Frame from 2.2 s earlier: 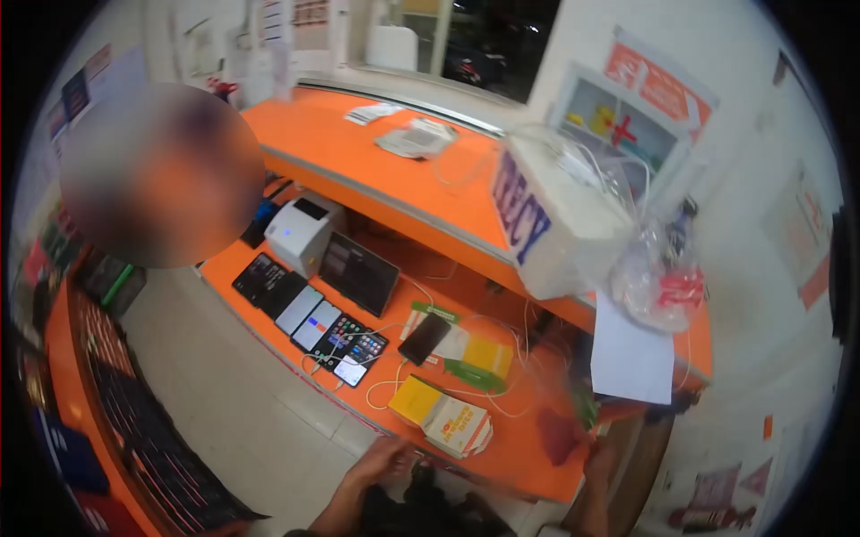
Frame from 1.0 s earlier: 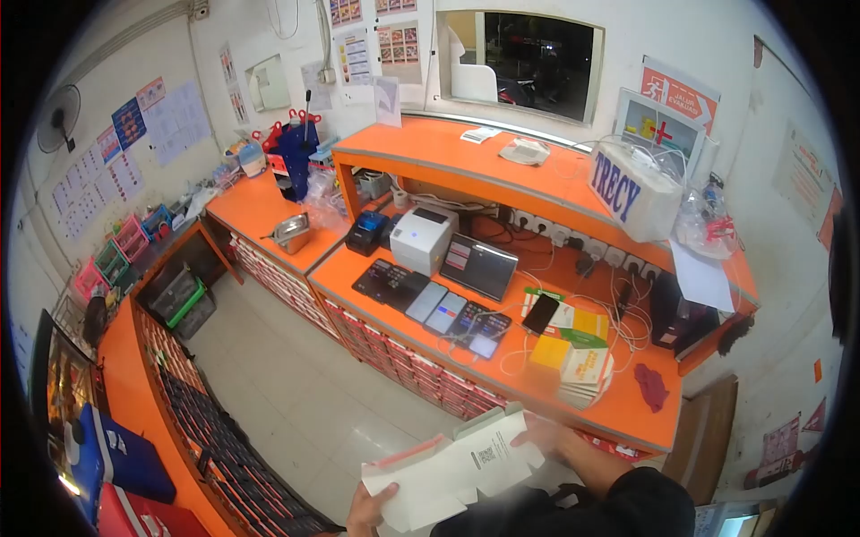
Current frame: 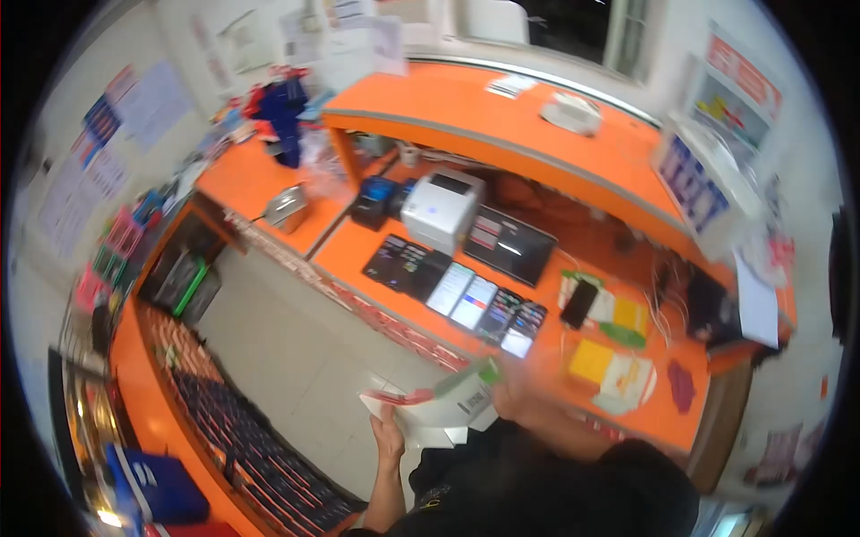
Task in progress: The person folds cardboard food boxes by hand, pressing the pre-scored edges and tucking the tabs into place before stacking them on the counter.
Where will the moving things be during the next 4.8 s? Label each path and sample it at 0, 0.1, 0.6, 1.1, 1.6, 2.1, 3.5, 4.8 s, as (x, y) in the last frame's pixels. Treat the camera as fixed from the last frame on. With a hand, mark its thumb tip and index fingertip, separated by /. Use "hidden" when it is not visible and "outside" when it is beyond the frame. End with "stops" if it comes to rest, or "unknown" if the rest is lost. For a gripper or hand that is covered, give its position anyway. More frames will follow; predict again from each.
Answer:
stack of flat cardboard box blanks: (438, 407) (447, 402) (527, 429) (552, 456) (565, 485) (574, 508) (592, 493) (643, 416)
left hand: (381, 402)/(395, 401) (394, 387)/(408, 390) (505, 402)/(506, 400) (554, 483)/(544, 448) (559, 505)/(547, 489) (580, 516)/(562, 521) (605, 506)/(594, 506) (701, 438)/(691, 423)
right hand: (495, 375)/(493, 371) (502, 376)/(503, 375) (604, 436)/(608, 427) (603, 450)/(613, 441) (614, 477)/(590, 463) (628, 525)/(600, 498) (626, 478)/(604, 483) (677, 434)/(673, 423)

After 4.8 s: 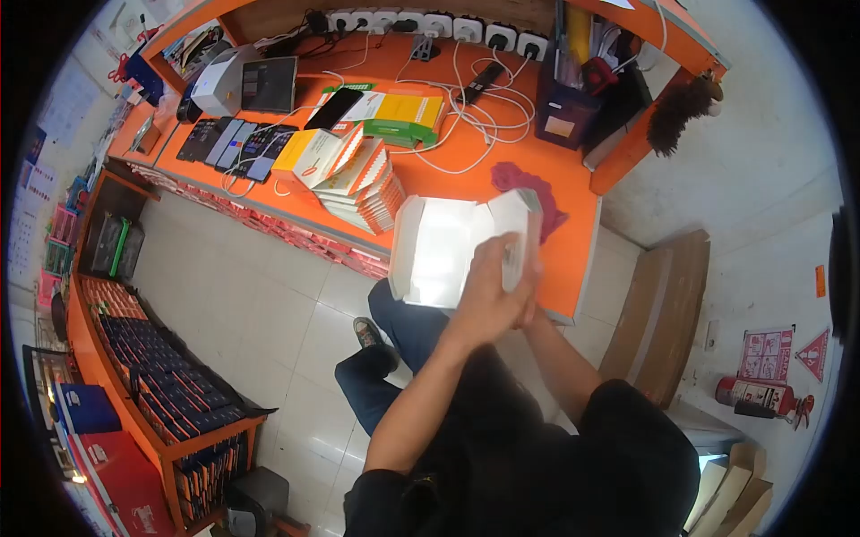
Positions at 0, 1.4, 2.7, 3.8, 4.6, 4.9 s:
stack of flat cardboard box blanks: (460, 248) (505, 235) stops
printed cardboard food box: hidden (476, 167) (280, 410) (287, 400) (294, 400) (330, 389)
left hand: (536, 266)/(510, 236) (472, 199)/(477, 195) (319, 396)/(304, 387) (320, 387)/(309, 377) (327, 386)/(317, 373) (361, 387)/(344, 367)
right hand: (503, 268)/(495, 248) (576, 222)/(595, 195) (316, 393)/(308, 389) (326, 389)/(318, 378) (327, 392)/(326, 385) (346, 357)/(347, 351)

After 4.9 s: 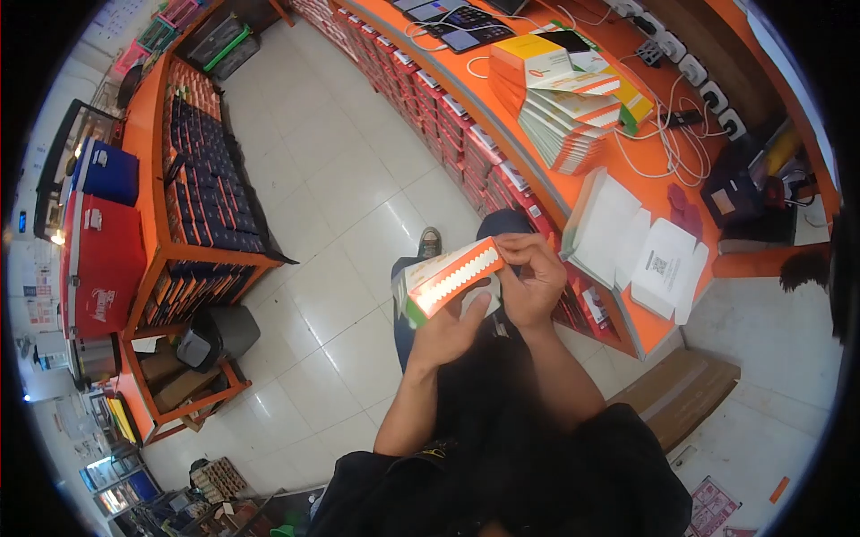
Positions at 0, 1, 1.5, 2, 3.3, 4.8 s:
printed cardboard food box: (450, 279) (482, 279) (479, 286) (475, 311) (511, 275) (492, 295)
left hand: (487, 296)/(482, 266) (521, 346)/(523, 346) (521, 344)/(524, 344) (523, 348)/(522, 341) (523, 340)/(524, 338) (505, 288)/(503, 282)
right hand: (490, 257)/(500, 252) (543, 335)/(541, 335) (531, 339)/(532, 335) (537, 337)/(543, 334) (530, 340)/(530, 341) (525, 277)/(520, 269)

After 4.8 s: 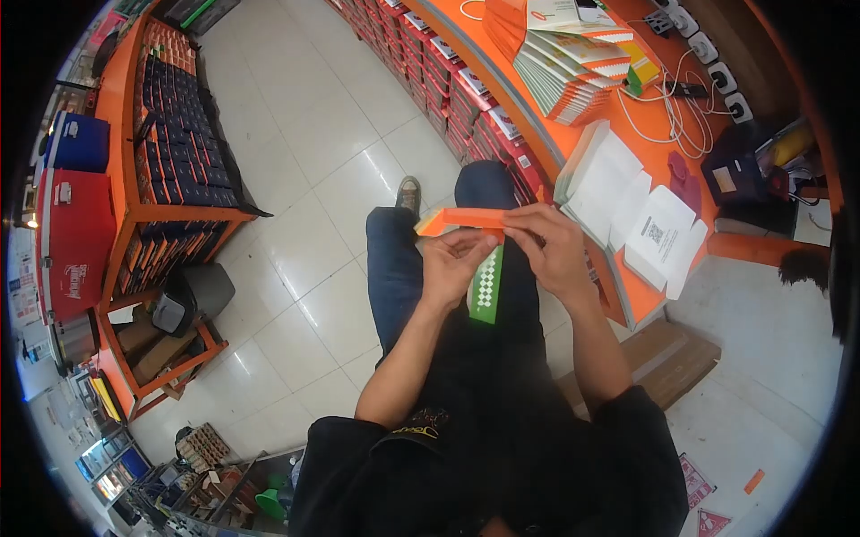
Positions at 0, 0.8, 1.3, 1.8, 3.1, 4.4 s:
printed cardboard food box: (477, 248) (487, 270) (480, 272) (463, 258) (463, 282) (461, 283)
left hand: (491, 241)/(489, 235) (496, 251)/(492, 237) (494, 253)/(492, 238) (482, 257)/(478, 231) (473, 244)/(473, 226) (483, 254)/(477, 235)
right hand: (515, 230)/(511, 221) (505, 243)/(504, 235) (507, 246)/(507, 239) (490, 257)/(495, 245) (496, 239)/(491, 230) (491, 248)/(490, 240)

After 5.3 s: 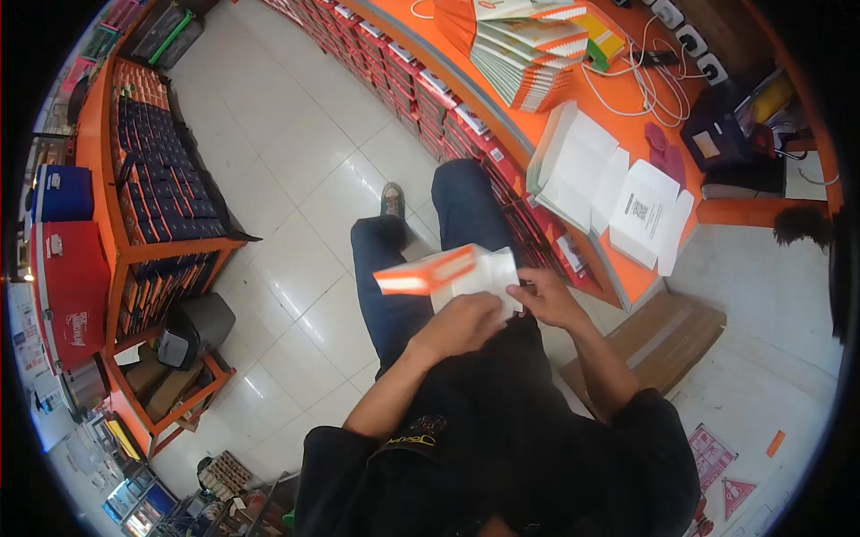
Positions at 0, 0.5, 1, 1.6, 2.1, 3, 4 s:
printed cardboard food box: (454, 278) (436, 271) (430, 271) (425, 273) (426, 287) (423, 298) (423, 300)
left hand: (500, 326)/(492, 318) (479, 296)/(482, 295) (484, 301)/(487, 296) (487, 296)/(486, 289) (478, 293)/(478, 277) (405, 271)/(447, 260) (421, 272)/(463, 260)
right hand: (507, 287)/(509, 290) (506, 290)/(505, 289) (498, 284)/(497, 281) (496, 291)/(497, 290) (493, 292)/(501, 293) (481, 265)/(482, 256) (483, 264)/(485, 260)

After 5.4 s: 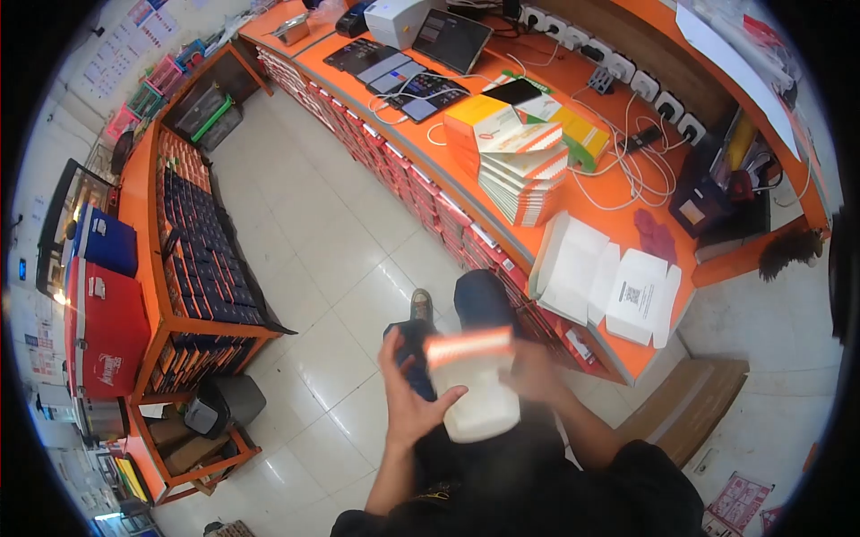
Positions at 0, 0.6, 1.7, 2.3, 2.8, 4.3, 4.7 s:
printed cardboard food box: (474, 380) (473, 391) (453, 299) (460, 74) (497, 111) (526, 148) (574, 160)
left hand: (462, 387)/(422, 344) (436, 353)/(455, 355) (430, 332)/(431, 313) (460, 100)/(443, 90) (492, 125)/(474, 107) (484, 180)/(526, 147) (650, 305)/(644, 301)
right hand: (499, 371)/(513, 366) (486, 338)/(484, 357) (473, 310)/(475, 303) (575, 294)/(596, 266) (656, 330)/(661, 321) (659, 331)/(674, 316) (681, 342)/(676, 307)

